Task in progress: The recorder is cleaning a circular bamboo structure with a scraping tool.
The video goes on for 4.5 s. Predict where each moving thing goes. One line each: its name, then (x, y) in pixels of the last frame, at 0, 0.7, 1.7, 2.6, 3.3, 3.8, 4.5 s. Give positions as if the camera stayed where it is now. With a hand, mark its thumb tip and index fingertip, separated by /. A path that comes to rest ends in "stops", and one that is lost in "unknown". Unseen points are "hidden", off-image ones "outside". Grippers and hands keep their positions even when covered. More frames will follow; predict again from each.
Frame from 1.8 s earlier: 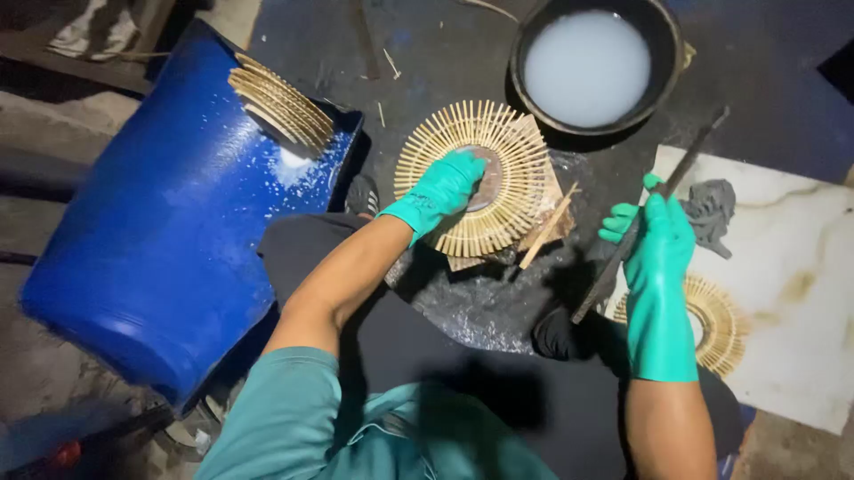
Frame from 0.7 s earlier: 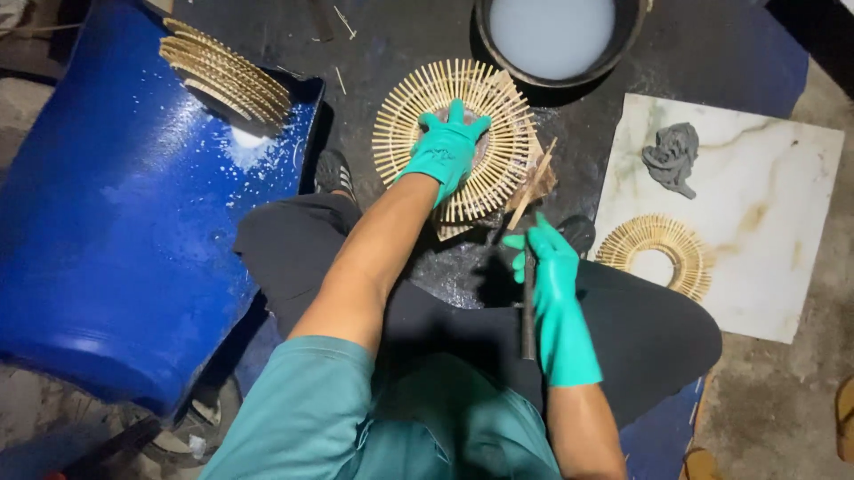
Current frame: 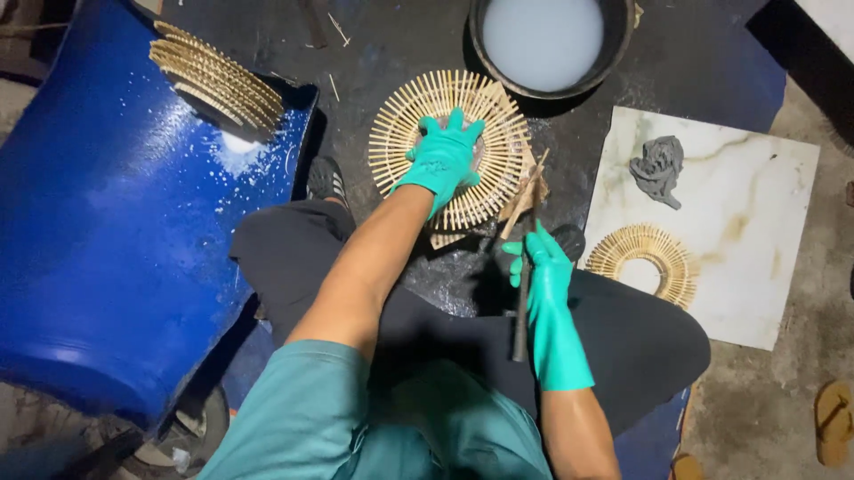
left hand: (471, 188)/(481, 130) (474, 192)/(486, 140) (474, 193)/(484, 129) (486, 184)/(494, 130) (477, 189)/(493, 129) (486, 190)/(495, 137) (485, 176)/(495, 128)

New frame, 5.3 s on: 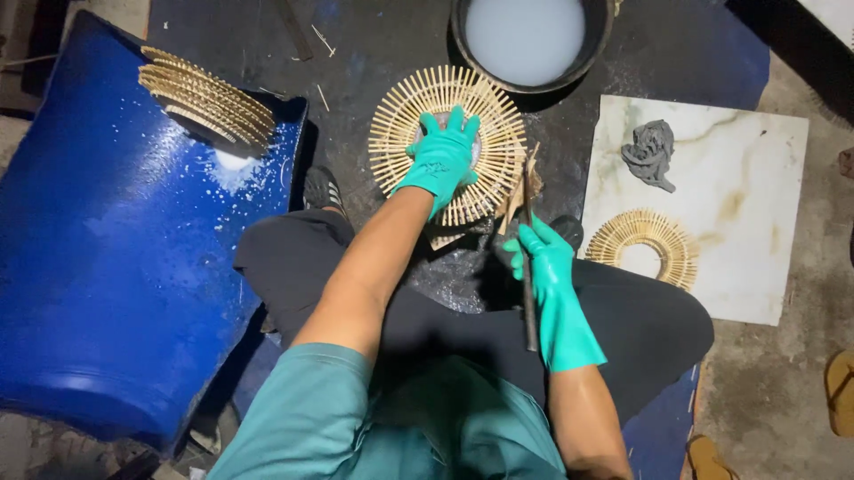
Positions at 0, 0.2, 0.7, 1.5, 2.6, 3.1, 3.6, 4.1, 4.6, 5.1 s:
left hand: (476, 184)/(479, 119) (472, 187)/(482, 122) (478, 181)/(488, 127) (472, 192)/(485, 129) (483, 182)/(488, 133) (477, 187)/(492, 134) (483, 182)/(482, 127) (480, 189)/(490, 135) (482, 188)/(481, 125) (482, 182)/(492, 133)

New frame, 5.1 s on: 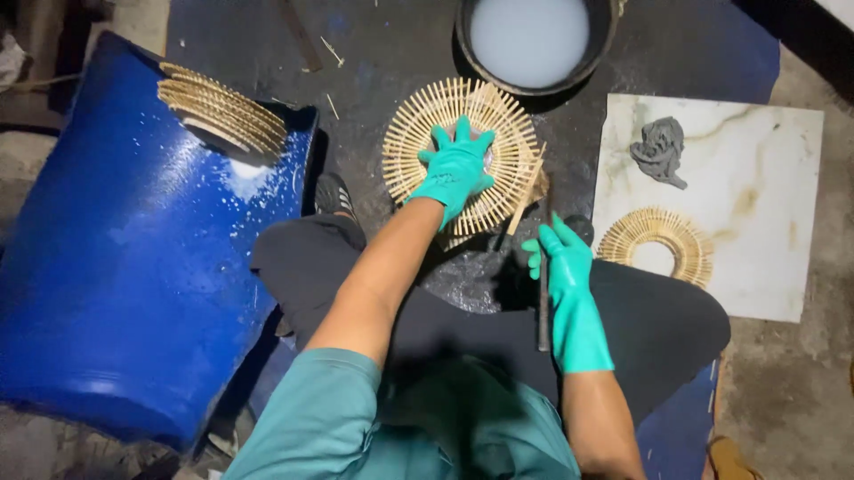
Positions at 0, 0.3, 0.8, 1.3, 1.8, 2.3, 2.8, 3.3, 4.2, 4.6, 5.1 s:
left hand: (485, 184)/(493, 136) (483, 190)/(493, 137) (479, 195)/(489, 134) (484, 188)/(492, 137) (479, 195)/(486, 131) (482, 186)/(487, 133) (479, 190)/(479, 123) (479, 187)/(485, 137) (473, 195)/(480, 127) (478, 187)/(484, 133) (478, 190)/(476, 125)

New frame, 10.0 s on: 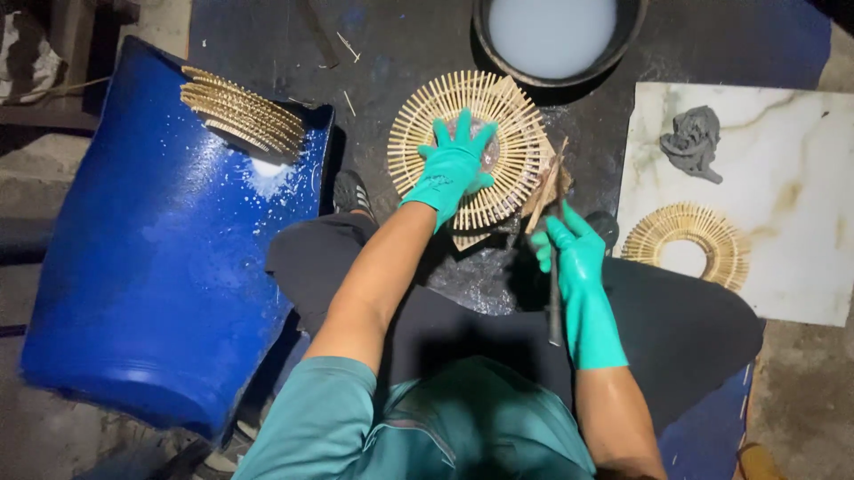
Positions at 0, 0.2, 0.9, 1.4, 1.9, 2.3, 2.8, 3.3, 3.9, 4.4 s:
long dark metal scraping bar: (555, 251) (558, 247) (554, 249) (560, 249) (556, 249) (555, 248) (558, 247) (562, 243) (581, 96) (778, 157)
spoked bamboo ring: (467, 149) (469, 146) (469, 148) (472, 146) (469, 146) (471, 149) (476, 149) (481, 148) (478, 156) (520, 145)
round rusty metal turntable: (468, 149) (472, 146) (468, 149) (472, 148) (472, 148) (474, 149) (476, 152) (479, 151) (451, 197) (451, 197)
left hand: (489, 186)/(493, 125) (488, 183)/(460, 120) (483, 184)/(448, 135) (471, 180)/(450, 131) (477, 181)/(442, 137) (476, 187)/(448, 133) (479, 187)/(454, 140) (458, 184)/(454, 156) (435, 175)/(437, 162) (446, 176)/(448, 161)
right hand: (548, 222)/(549, 206) (548, 222)/(549, 207) (553, 221)/(556, 204) (552, 224)/(554, 207) (554, 224)/(553, 209) (555, 223)/(555, 206) (552, 221)/(556, 204) (560, 217)/(567, 199) (532, 111)/(557, 91) (772, 163)/(811, 78)

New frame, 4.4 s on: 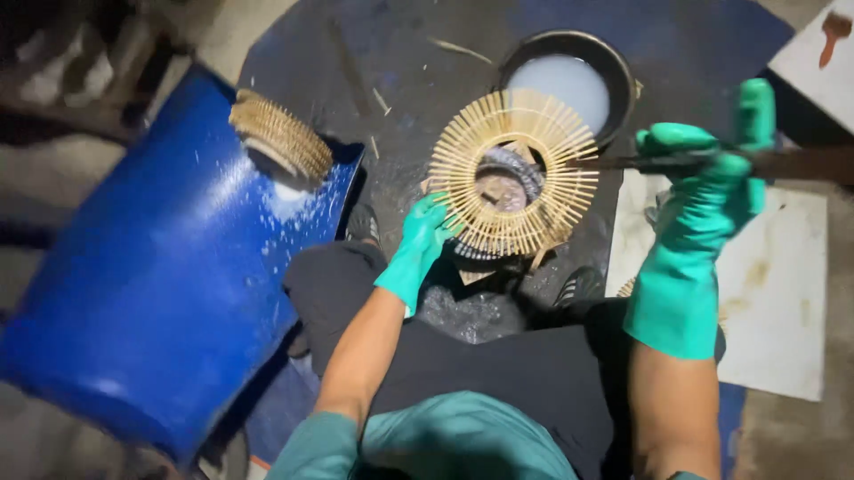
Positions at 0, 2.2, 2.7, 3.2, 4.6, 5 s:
long dark metal scraping bar: (714, 163) hidden hidden hidden (524, 360) (505, 326)
spoked bamboo ring: (514, 173) hidden hidden hidden (667, 398) (667, 398)
spoked bamboo ring: hidden (215, 176) (209, 187) (213, 227) (445, 167) (452, 166)
left hand: (443, 208)/(444, 195) (244, 185)/(210, 193) (226, 186)/(207, 190) (178, 263)/(182, 257) (386, 213)/(377, 193) (389, 214)/(378, 192)

